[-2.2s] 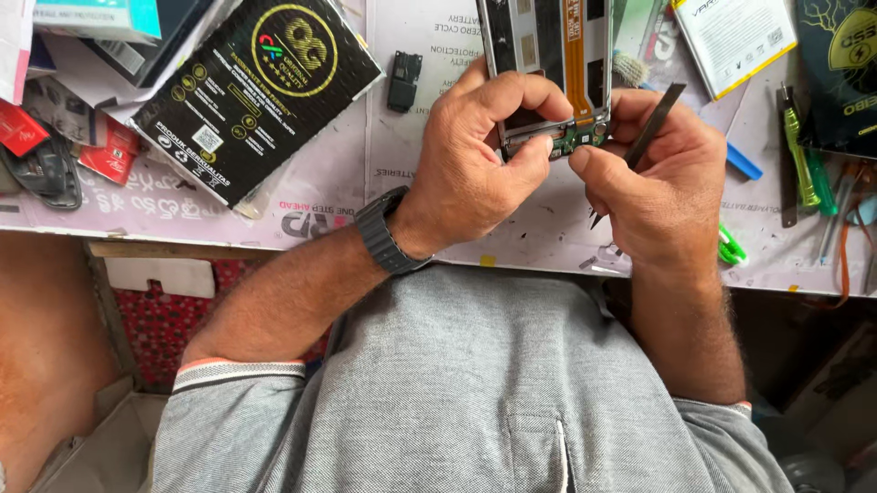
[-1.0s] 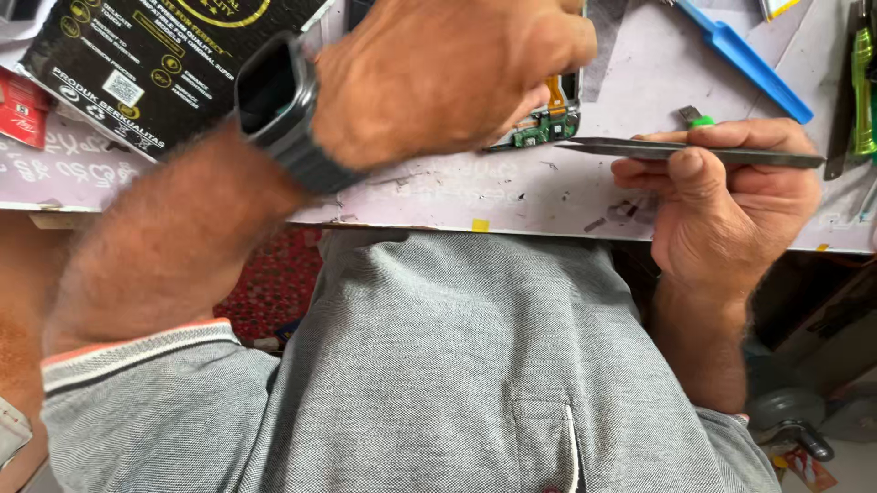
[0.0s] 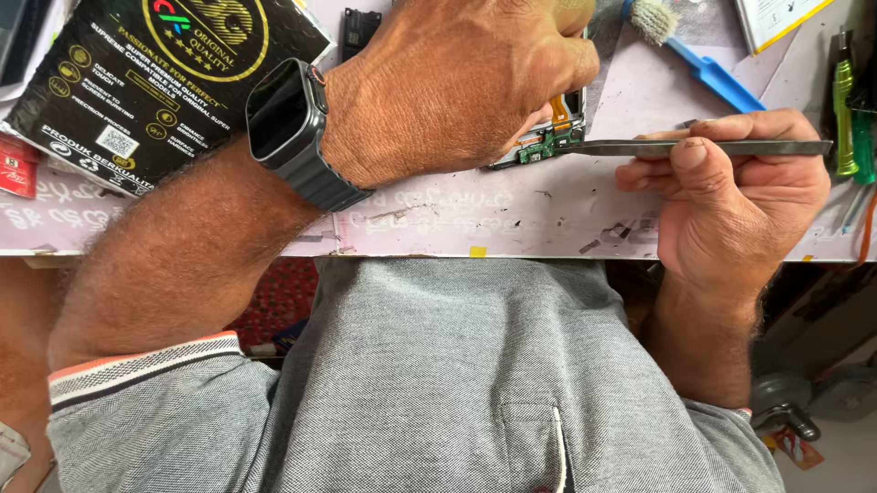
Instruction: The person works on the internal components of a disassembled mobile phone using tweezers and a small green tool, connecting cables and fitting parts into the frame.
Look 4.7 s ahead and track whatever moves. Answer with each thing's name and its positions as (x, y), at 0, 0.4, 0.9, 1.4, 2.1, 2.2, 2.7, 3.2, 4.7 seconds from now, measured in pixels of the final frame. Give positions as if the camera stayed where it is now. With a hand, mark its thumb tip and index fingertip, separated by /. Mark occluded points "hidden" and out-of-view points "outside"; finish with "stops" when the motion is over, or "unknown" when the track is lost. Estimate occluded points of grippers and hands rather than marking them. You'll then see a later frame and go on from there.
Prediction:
disassembled phone with green circuit board: (548, 90) (545, 92) (544, 92) (546, 94) (550, 82) (556, 58) (539, 61) stops
left hand: (540, 95)/(562, 73) (540, 95)/(561, 72) (546, 90)/(560, 70) (541, 103)/(552, 84) (540, 114)/(529, 107) (535, 141)/(512, 135) (495, 162)/(510, 146) (495, 156)/(516, 148) (500, 162)/(527, 149)
right hand: (698, 141)/(707, 141) (685, 145)/(702, 143) (680, 138)/(701, 139) (681, 135)/(701, 139) (685, 132)/(701, 136) stops

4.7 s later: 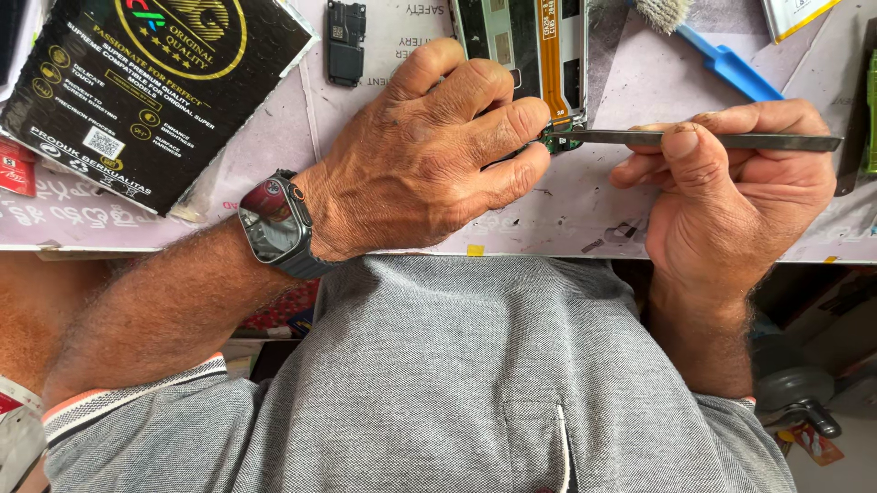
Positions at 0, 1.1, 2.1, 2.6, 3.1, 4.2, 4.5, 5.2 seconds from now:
left hand: (493, 167)/(521, 153) (504, 167)/(524, 149) (512, 169)/(524, 151) (509, 160)/(521, 149) (504, 162)/(519, 150) (497, 169)/(513, 153) (496, 168)/(513, 154) (506, 172)/(524, 154)

